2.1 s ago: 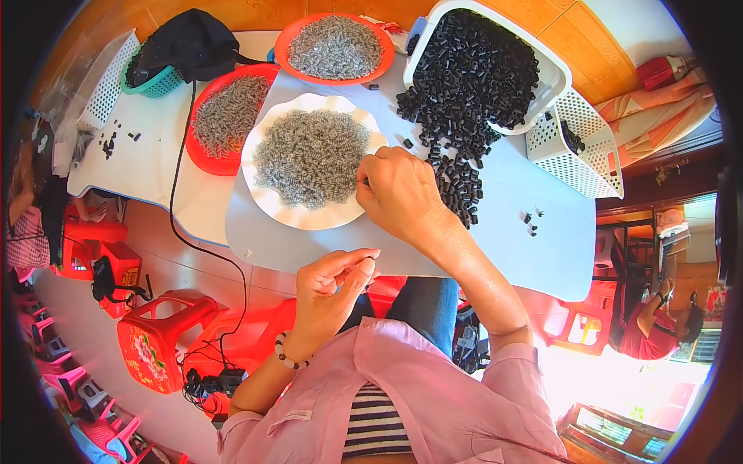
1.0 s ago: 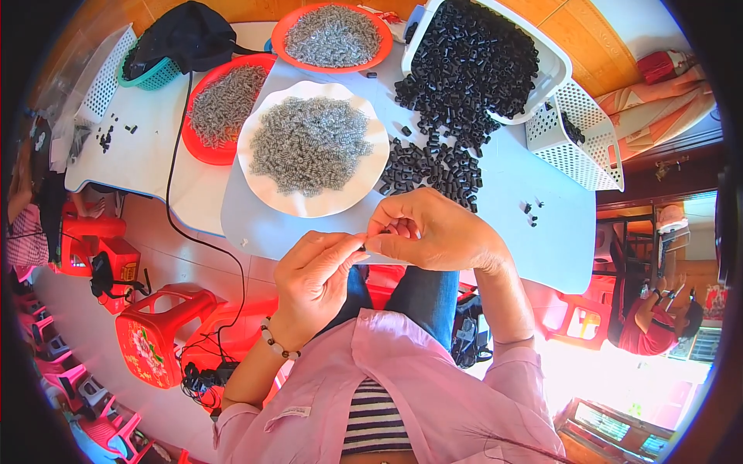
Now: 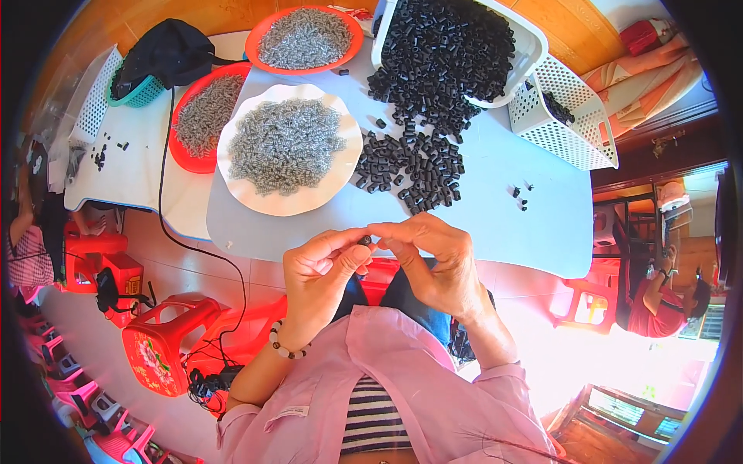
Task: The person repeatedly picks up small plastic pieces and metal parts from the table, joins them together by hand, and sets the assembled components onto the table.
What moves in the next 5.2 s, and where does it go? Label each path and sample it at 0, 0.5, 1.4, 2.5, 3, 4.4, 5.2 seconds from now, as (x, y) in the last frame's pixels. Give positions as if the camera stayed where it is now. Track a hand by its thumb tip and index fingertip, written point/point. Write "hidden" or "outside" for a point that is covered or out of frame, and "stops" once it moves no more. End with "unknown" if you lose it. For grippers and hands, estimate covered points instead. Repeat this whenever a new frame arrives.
small black plastic housing: (366, 240) (383, 249) (388, 256) (395, 263) (396, 272) (402, 288) (413, 306)
small black plastic plunger: hidden (413, 234) (419, 241) (406, 263) (404, 271) (406, 287) hidden
left hand: (365, 251)/(368, 230) (383, 262)/(384, 239) (388, 267)/(389, 246) (390, 273)/(394, 251) (394, 282)/(396, 260) (392, 288)/(407, 273) (385, 307)/(415, 292)
right hand: (396, 242)/(377, 226) (420, 230)/(407, 225) (428, 240)/(414, 230) (416, 262)/(410, 249) (414, 274)/(410, 264) (414, 291)/(411, 282) (420, 310)/(417, 294)

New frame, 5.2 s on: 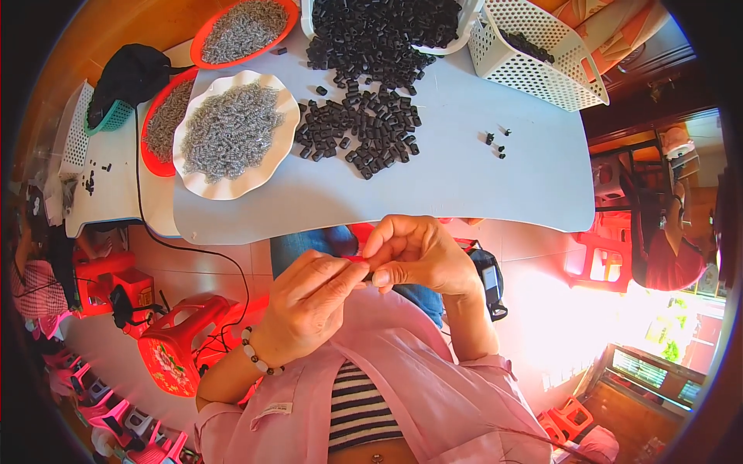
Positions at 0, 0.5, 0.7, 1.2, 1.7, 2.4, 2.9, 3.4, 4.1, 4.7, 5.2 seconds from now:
small black plastic housing: hidden hidden hidden hidden hidden hidden hidden (365, 174) (303, 194) (295, 199) (299, 207)
left hand: (339, 280)/(362, 260) (346, 287)/(369, 268) (344, 273)/(363, 255) (355, 217)/(361, 196) (327, 192)/(323, 198) (328, 194)/(324, 197) (339, 190)/(337, 190) (336, 184)/(318, 149) (303, 204)/(304, 184) (299, 212)/(297, 187) (301, 218)/(301, 197)
right hand: (374, 280)/(371, 263) (369, 286)/(342, 258) (367, 268)/(340, 243) (362, 204)/(370, 194) (428, 71)/(439, 78) (417, 61)/(419, 59) (366, 138)/(369, 126) (356, 160)/(351, 139) (343, 125)/(343, 119) (347, 84)/(353, 79) (300, 114)/(297, 107)

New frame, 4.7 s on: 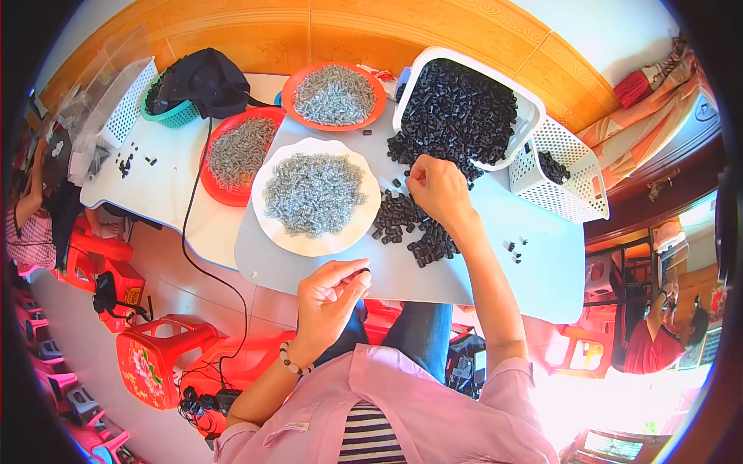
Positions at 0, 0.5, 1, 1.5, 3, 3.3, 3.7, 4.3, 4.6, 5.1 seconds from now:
small black plastic housing: (365, 270) (366, 277) (351, 273) (350, 274) (365, 272) (362, 271) (357, 268) (384, 283) (400, 290) (407, 297)
small black plastic plunger: hidden hidden hidden hidden hidden hidden hidden (410, 275) (407, 286) (412, 292)
small metal spring: hidden (366, 194) hidden hidden (366, 267) (362, 267) (358, 267) (385, 284) (403, 288) hidden
left hand: (366, 281)/(369, 261) (367, 287)/(368, 270) (350, 283)/(352, 262) (347, 284)/(351, 263) (364, 281)/(363, 266) (362, 278)/(361, 261) (357, 278)/(357, 260) (382, 291)/(387, 274) (395, 298)/(399, 281) (404, 304)/(408, 288)
right hand: (413, 180)/(419, 177) (377, 198)/(374, 190) (377, 196)/(377, 193) (367, 263)/(365, 264) (366, 256)/(375, 263) (362, 257)/(377, 259) (386, 243)/(380, 250) (415, 269)/(407, 269) (413, 280)/(406, 278) (420, 292)/(412, 282)

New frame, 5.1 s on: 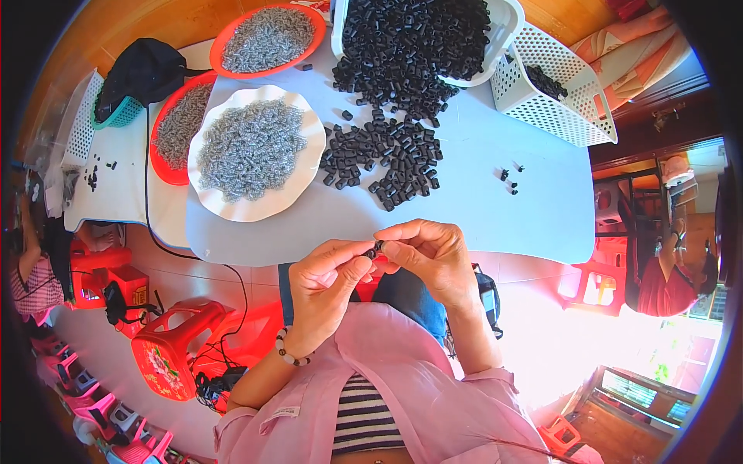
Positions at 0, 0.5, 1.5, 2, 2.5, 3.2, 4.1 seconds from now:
small black plastic housing: (370, 253) (373, 260) (380, 276) (390, 297) (397, 315) (387, 314) (385, 316)
small black plastic plunger: (378, 246) (382, 256) (386, 273) hidden hidden hidden hidden
left hand: (368, 263)/(371, 241) (367, 270)/(372, 247) (371, 280)/(379, 262) (373, 289)/(391, 280) (375, 311)/(402, 302) (356, 313)/(388, 301) (371, 318)/(389, 305)
right hand: (388, 245)/(378, 233) (394, 257)/(385, 247) (396, 275)/(393, 269) (397, 300)/(394, 282) (402, 327)/(379, 284) (384, 320)/(370, 289) (385, 320)/(362, 303)

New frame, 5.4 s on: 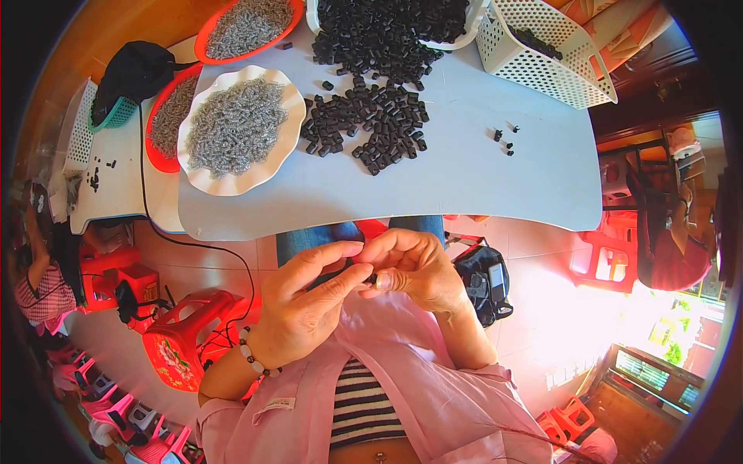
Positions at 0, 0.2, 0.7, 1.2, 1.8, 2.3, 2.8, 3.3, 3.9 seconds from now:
small black plastic housing: (371, 278) (370, 277) (369, 279) (367, 282) (371, 290) (366, 239) (356, 215) (362, 199) (373, 200)
small black plastic plunger: hidden hidden hidden hidden hidden hidden hidden (379, 184) (393, 193)
left hand: (344, 280)/(369, 263) (341, 283)/(365, 263) (341, 281)/(363, 264) (344, 284)/(362, 267) (352, 288)/(372, 273) (372, 243)/(375, 225) (360, 222)/(365, 205) (364, 209)/(369, 192) (372, 208)/(375, 187)
right hand: (375, 278)/(361, 256) (378, 282)/(376, 263) (378, 284)/(378, 272) (375, 287)/(378, 280) (373, 290)/(361, 264) (375, 248)/(357, 219) (377, 215)/(344, 196) (384, 193)/(375, 173) (397, 195)/(389, 178)

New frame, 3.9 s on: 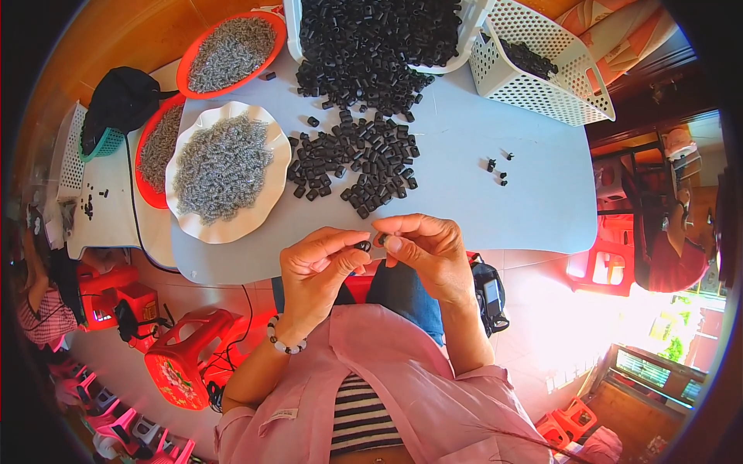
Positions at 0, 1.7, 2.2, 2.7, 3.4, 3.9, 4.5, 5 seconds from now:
small black plastic housing: (363, 246) (380, 290) (379, 289) (392, 307) (385, 293) (391, 291) (382, 242) hidden
small black plastic plunger: (383, 239) hidden (384, 288) (386, 289) (389, 291) (388, 268) (388, 242) hidden
left hand: (363, 254)/(365, 232) (364, 285)/(380, 276) (361, 284)/(379, 274) (376, 303)/(394, 297) (380, 302)/(381, 286) (387, 304)/(391, 290) (372, 260)/(372, 245) (338, 236)/(337, 229)
right hand: (388, 242)/(379, 223) (388, 288)/(387, 283) (411, 282)/(371, 263) (407, 308)/(370, 295) (411, 280)/(369, 279) (406, 281)/(377, 282) (400, 241)/(398, 237) (518, 59)/(522, 54)

